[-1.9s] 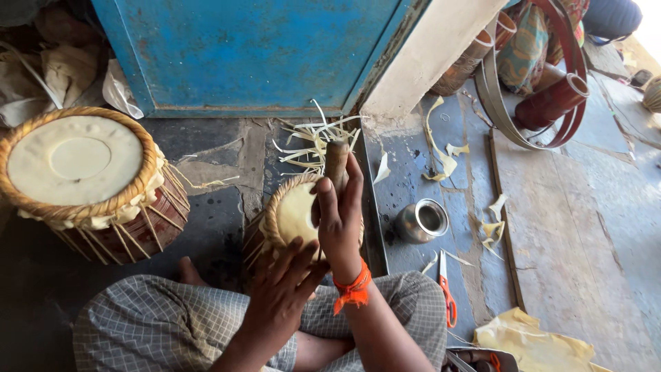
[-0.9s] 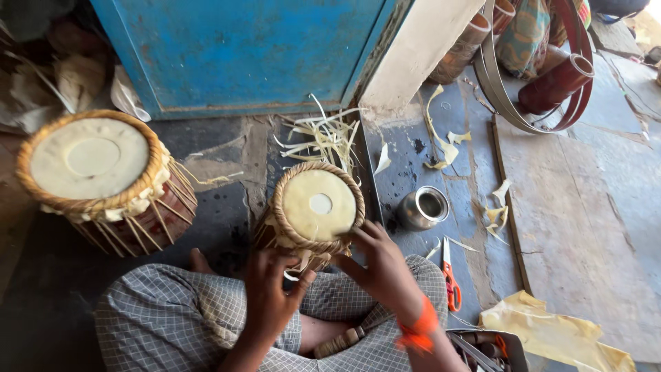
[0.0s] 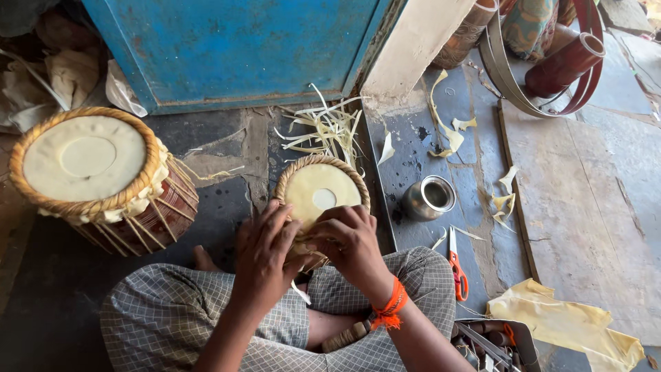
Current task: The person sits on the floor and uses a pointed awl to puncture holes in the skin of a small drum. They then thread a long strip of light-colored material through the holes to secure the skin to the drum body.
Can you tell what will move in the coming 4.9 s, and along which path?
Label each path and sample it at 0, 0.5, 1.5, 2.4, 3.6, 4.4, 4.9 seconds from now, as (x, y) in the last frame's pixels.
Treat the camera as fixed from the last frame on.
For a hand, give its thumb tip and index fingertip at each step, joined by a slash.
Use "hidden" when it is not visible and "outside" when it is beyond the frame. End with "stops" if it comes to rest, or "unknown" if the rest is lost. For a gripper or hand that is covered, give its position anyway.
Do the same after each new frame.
small drum with braided rim: (320, 202) (317, 201) (315, 208) (315, 208) (315, 208) (316, 191) (307, 182)
wooden-handled awl: (346, 337) (346, 337) (346, 337) (346, 337) (346, 337) (483, 177) (454, 171)
pale hide strip: (299, 290) (317, 234) (329, 239) (363, 210) (339, 166) stops
left hand: (310, 253)/(293, 221) (316, 248)/(301, 231) (327, 277)/(336, 282) (311, 258)/(314, 261) (295, 252)/(288, 248) (322, 218)/(314, 194) (313, 210)/(312, 196)
right hand: (311, 246)/(314, 233) (319, 218)/(324, 216) (322, 229)/(326, 227) (343, 217)/(337, 223) (368, 284)/(357, 279) (475, 177)/(491, 170) (467, 139)/(476, 123)

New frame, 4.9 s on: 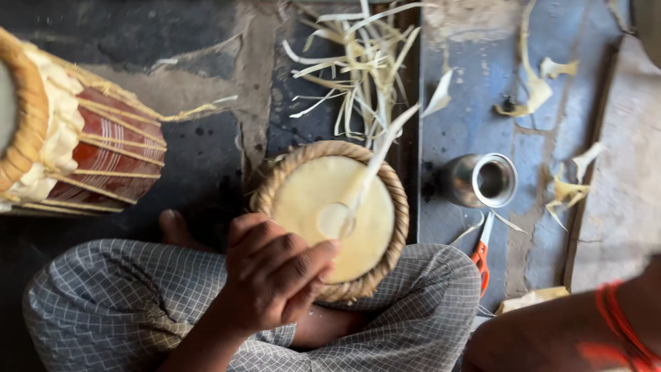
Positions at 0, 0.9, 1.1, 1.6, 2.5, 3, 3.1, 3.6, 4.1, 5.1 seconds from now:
small drum with braided rim: (330, 219) (316, 200) (319, 205) (330, 211) (339, 225) (339, 221) (338, 223) (345, 214) stops
wooden-handled awl: (565, 232) (472, 234) (432, 228) (375, 243) (420, 233) stops
long yellowish hide strip: hidden hidden hidden hidden hidden hidden (416, 143) (435, 257) (402, 325) (514, 206)
left hand: (332, 267)/(335, 243) (321, 254)/(326, 223) (310, 255)/(319, 224) (310, 253)/(319, 225) (329, 266)/(331, 241) (332, 258)/(335, 239) (332, 259)/(336, 242) (392, 323)/(388, 308) (400, 336)/(395, 334) (331, 306)/(328, 307)
right hand: (616, 192)/(648, 170) (514, 171)/(527, 131) (523, 167)/(530, 122) (505, 178)/(501, 130) (405, 145)/(406, 125) (404, 136)/(404, 133) (415, 137)/(416, 134) (493, 260)/(478, 256) (403, 344)/(407, 314) (525, 213)/(531, 207)

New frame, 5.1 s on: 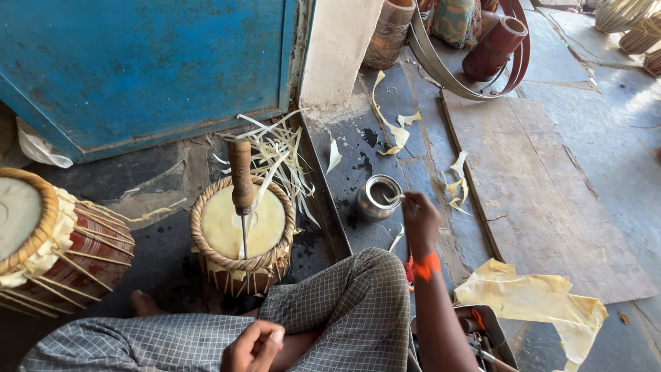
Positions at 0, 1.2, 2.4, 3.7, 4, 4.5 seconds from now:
small drum with braided rim: (244, 229) (244, 229) (244, 229) (237, 226) (218, 217) (233, 220)
wooden-handled awl: (242, 186) (242, 186) (242, 186) (244, 190) (229, 160) (279, 86)
long yellowish hide strip: (396, 198) (282, 342) (282, 295) hidden hidden (278, 262)
left hand: (279, 332)/(280, 336) (281, 367)/(262, 358) (239, 288)/(238, 286) (254, 283)/(238, 274) (254, 275)/(256, 248) (249, 262)/(251, 254)
right hand: (404, 199)/(407, 194) (304, 304)/(308, 308) (313, 276)/(313, 292) (244, 146)/(237, 133) (223, 153)/(237, 120) (315, 36)/(284, 41)

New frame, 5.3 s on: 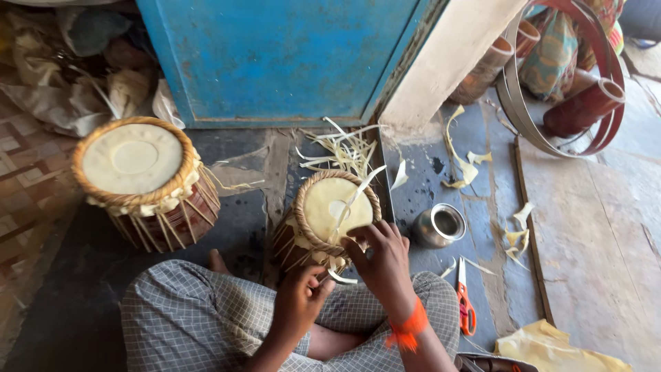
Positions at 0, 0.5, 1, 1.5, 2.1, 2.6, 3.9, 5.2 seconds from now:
long yellowish hide strip: (341, 277) (327, 315) (324, 278) (333, 257) (357, 241) (357, 239) (337, 251) (335, 277)
left hand: (332, 283)/(321, 271) (338, 281)/(336, 277) (323, 301)/(332, 300) (316, 289)/(316, 294) (161, 204)/(133, 191) (145, 207)/(132, 187) (310, 276)/(310, 287) (335, 268)/(337, 265)
right hand: (350, 249)/(352, 242) (337, 249)/(338, 243) (338, 246)/(342, 228) (362, 228)/(357, 233) (368, 228)/(359, 228) (369, 227)/(359, 228) (337, 239)/(339, 235) (346, 244)/(344, 235)

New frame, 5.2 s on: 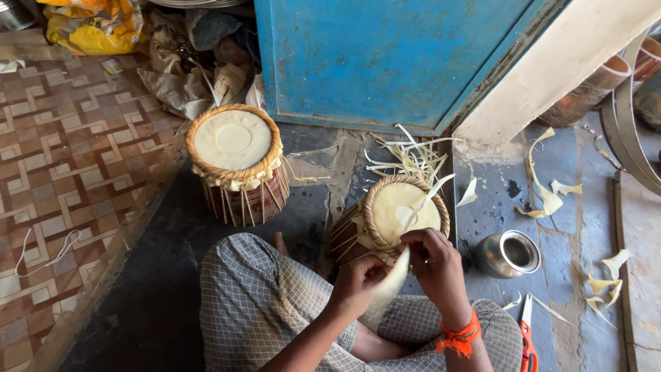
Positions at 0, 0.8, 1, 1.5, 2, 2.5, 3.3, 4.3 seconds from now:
wooden-handled awl: hidden hidden hidden hidden hidden hidden (494, 235) (454, 188)
long yellowish hide strip: (390, 279) (414, 269) (446, 291) (451, 216) (442, 278) (448, 203) (423, 188) (423, 188)
left hand: (391, 271)/(392, 269) (389, 266)/(395, 273) (390, 266)/(394, 272) (389, 263)/(388, 273) (400, 258)/(400, 238) (399, 269)/(408, 253) stops
right hand: (406, 249)/(406, 240) (405, 249)/(406, 241) (400, 245)/(406, 242) (409, 236)/(411, 223) (413, 248)/(411, 219) (440, 246)/(455, 228) (509, 270)/(502, 238) (517, 129)/(479, 151)

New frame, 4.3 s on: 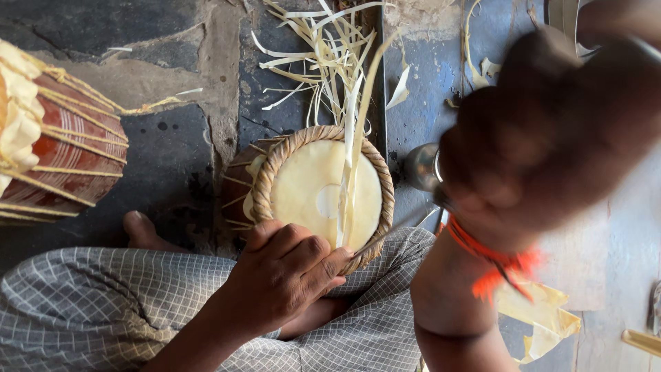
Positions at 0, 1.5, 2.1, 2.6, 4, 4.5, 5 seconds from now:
small drum with braided rim: (318, 198) (307, 204) (309, 208) (322, 197) (319, 200) (318, 195) (319, 206)
wooden-handled awl: (446, 196) (261, 105) (264, 111) hidden (403, 176) (418, 201) (516, 279)
left hand: (342, 286)/(347, 250) (345, 282)/(330, 270) (345, 284)/(332, 270) (345, 282)/(328, 267) (343, 291)/(329, 278) (344, 285)/(328, 272) (343, 289)/(324, 272)
right hand: (639, 114)/(521, 140) (201, 78)/(176, 7) (196, 79)/(176, 8) (466, 62)/(444, 71) (448, 61)/(409, 101) (592, 87)/(549, 121) outside

